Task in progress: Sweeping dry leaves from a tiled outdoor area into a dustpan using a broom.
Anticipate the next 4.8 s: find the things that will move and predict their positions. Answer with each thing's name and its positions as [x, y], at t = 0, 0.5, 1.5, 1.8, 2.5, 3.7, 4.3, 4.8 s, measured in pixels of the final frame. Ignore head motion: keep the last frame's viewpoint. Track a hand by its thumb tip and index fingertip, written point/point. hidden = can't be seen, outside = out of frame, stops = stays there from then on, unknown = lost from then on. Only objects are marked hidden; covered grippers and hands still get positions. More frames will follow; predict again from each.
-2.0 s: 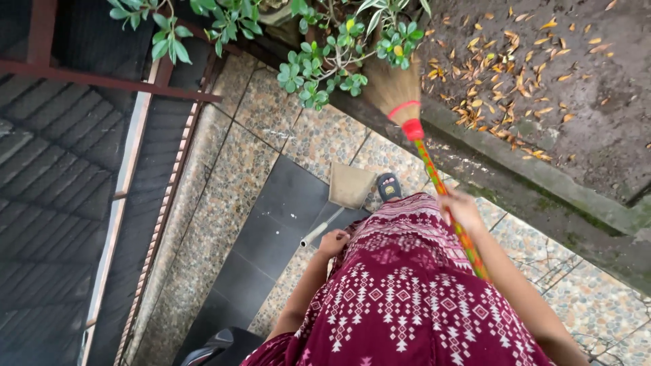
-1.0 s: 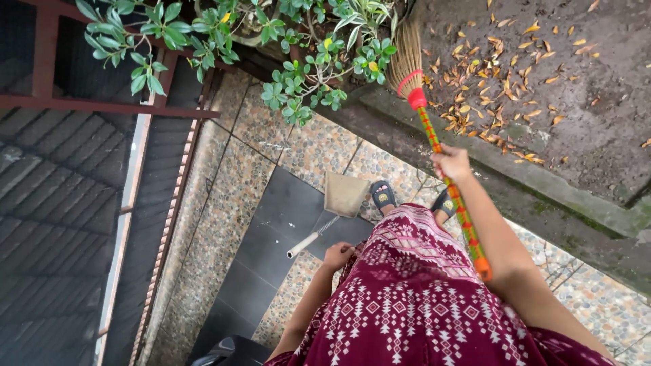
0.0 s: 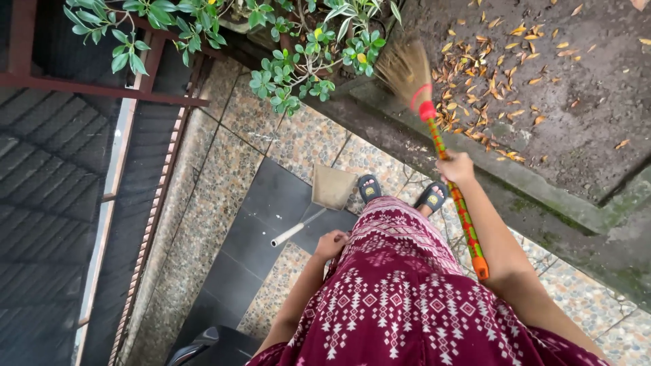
straw broom with red and green handle: [432, 125] [457, 124] [463, 115] [463, 118] [504, 178] [451, 213] [494, 213] [526, 204]
pile of dry orange leaves: [483, 79] [492, 79] [495, 68] [498, 73] [495, 84] [495, 84] [494, 118] [470, 105]
left hand: [350, 236]/[348, 234] [355, 241]/[353, 238] [369, 246]/[365, 243] [374, 249]/[371, 246] [381, 246]/[379, 245] [342, 270]/[339, 267] [290, 232]/[278, 229] [316, 230]/[314, 226]
right hand: [437, 163]/[441, 153] [462, 169]/[468, 157] [477, 132]/[482, 136] [471, 186]/[477, 167] [547, 227]/[541, 216] [472, 309]/[473, 281] [515, 289]/[528, 263] [540, 277]/[555, 254]

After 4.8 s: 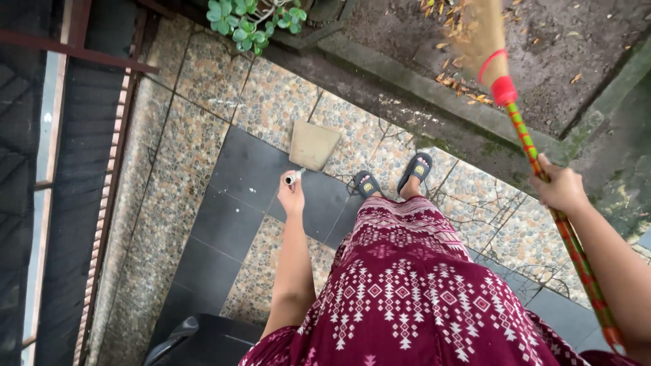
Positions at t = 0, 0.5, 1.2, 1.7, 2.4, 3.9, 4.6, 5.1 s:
straw broom with red and green handle: [513, 110] [553, 104] [604, 126] [608, 127] [637, 114] outside outside outside
beige long-handled dustpan: [312, 147] [369, 117] [390, 139] [390, 142] stops
pile of dry orange leaves: [448, 20] outside outside outside [537, 5] [487, 7] stops
left hand: [297, 177]/[295, 173] [352, 151]/[350, 146] [389, 164]/[385, 159] [393, 176]/[388, 170] [414, 219]/[399, 216] [527, 192]/[516, 186] [599, 215]/[586, 208] [577, 216]/[563, 211]
right hand: [532, 179]/[543, 156] [597, 171]/[592, 146] outside outside outside outside outside outside

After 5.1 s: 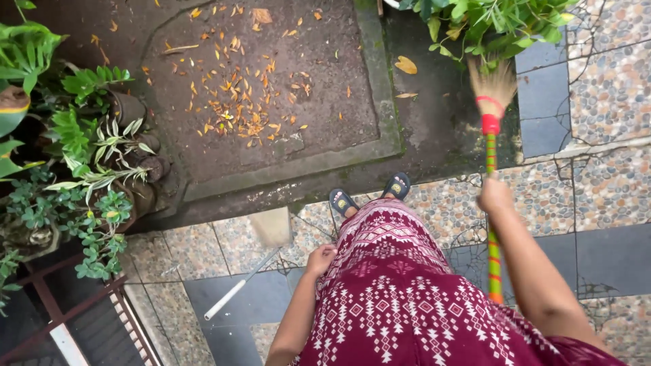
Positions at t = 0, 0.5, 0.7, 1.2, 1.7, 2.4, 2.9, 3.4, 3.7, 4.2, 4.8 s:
straw broom with red and green handle: [491, 144] [435, 163] [405, 149] [388, 129] [354, 154] [323, 140] [451, 134] [481, 94] [473, 94] [508, 105] [520, 141]
beige long-handled dustpan: [272, 229] [272, 229] [272, 229] [272, 229] [272, 229] [270, 229] [357, 168] [439, 147] [433, 135] [428, 135] [427, 135]
left hand: [338, 250]/[335, 247] [326, 251]/[324, 246] [322, 254]/[320, 250] [321, 260]/[319, 257] [245, 300]/[237, 328] [222, 280]/[219, 281] [315, 229]/[308, 226] [438, 177]/[427, 176] [456, 155]/[442, 158] [460, 152]/[444, 155] [459, 151]/[446, 152]
right hand: [484, 198]/[490, 184] [433, 220]/[444, 207] [422, 213]/[429, 195] [406, 199]/[411, 173] [384, 207]/[384, 184] [357, 188]/[359, 167] [474, 189]/[481, 172] [536, 135]/[528, 113] [518, 129]/[510, 110] [569, 148]/[556, 125] [587, 187]/[573, 168]

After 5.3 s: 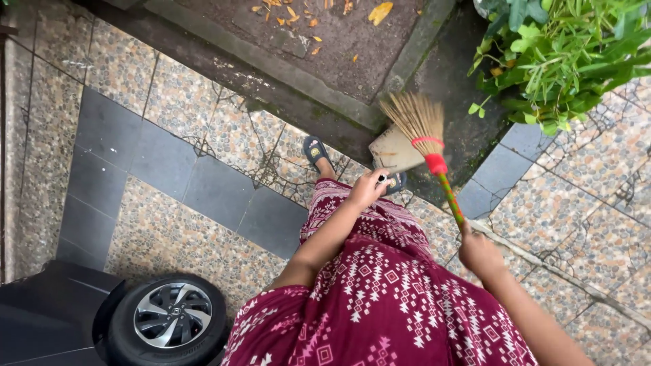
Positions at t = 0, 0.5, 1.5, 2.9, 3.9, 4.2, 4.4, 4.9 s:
straw broom with red and green handle: [440, 174] [372, 109] outside outside outside outside outside outside
beige long-handled dustpan: [395, 151] [336, 136] [199, 70] [215, 4] [220, 42] [226, 28] [221, 20] [226, 29]
pile of dry orange leaves: [285, 10] [285, 10] outside outside outside outside outside outside
left hand: [388, 183]/[388, 171] [299, 182]/[298, 171] [204, 142]/[201, 142] [228, 64]/[224, 66] [254, 117]/[247, 119] [261, 112]/[256, 115] [260, 113]/[261, 117] [268, 112]/[264, 116]
right hand: [468, 243]/[465, 220] [409, 148]/[412, 141] outside outside outside outside outside outside

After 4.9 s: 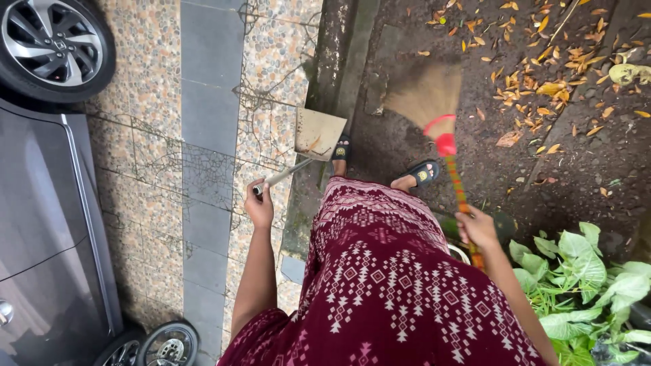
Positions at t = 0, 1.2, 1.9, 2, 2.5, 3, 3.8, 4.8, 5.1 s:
straw broom with red and green handle: [450, 160] [537, 177] [648, 220] outside outside outside [518, 133] [442, 30] [547, 45]
beige long-handled dustpan: [317, 135] [343, 125] [416, 125] [431, 130] [475, 153] [479, 167] stops
pile of dry orange leaves: [547, 79] [591, 79] [634, 80] [635, 84] outside outside [601, 75] stops
left hand: [265, 185]/[262, 181] [298, 169]/[296, 163] [402, 164]/[402, 155] [421, 169]/[423, 160] [497, 199]/[498, 190] [512, 222]/[512, 214] [443, 191]/[437, 182] [330, 98]/[322, 100] [307, 97]/[301, 98]
right hand: [459, 215]/[460, 208] [540, 232]/[549, 218] [643, 283]/outside [646, 306]/outside outside outside [516, 195]/[512, 202] [437, 83]/[434, 79] [497, 111]/[491, 112]

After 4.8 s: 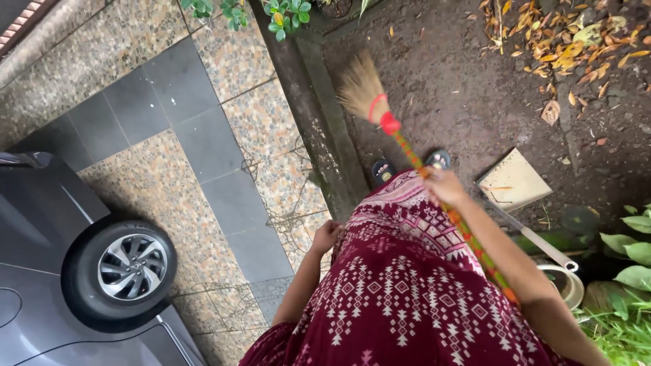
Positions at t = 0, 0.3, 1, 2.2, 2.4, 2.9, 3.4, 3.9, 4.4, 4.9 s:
straw broom with red and green handle: [401, 140] [496, 111] [484, 79] [469, 24] [489, 32] [493, 44] [499, 25] [555, 4] [540, 1] outside
pile of dry orange leaves: [565, 46] [565, 46] [565, 46] [565, 46] [565, 46] [565, 46] [565, 46] outside outside outside
left hand: [346, 226]/[341, 226] [328, 234]/[323, 234] [371, 175]/[366, 178] [444, 167]/[422, 145] [431, 166]/[411, 151] [416, 145]/[402, 139] [411, 136]/[398, 136] [398, 141]/[386, 137] [389, 132]/[383, 129] [384, 125]/[376, 123]
right hand: [424, 182]/[420, 176] [491, 182]/[487, 182] [518, 165]/[517, 143] [486, 88]/[482, 83] [504, 109]/[498, 108] [520, 145]/[523, 128] [523, 125]/[517, 117] [549, 81]/[547, 76] [527, 78]/[532, 74] [521, 49]/[518, 44]

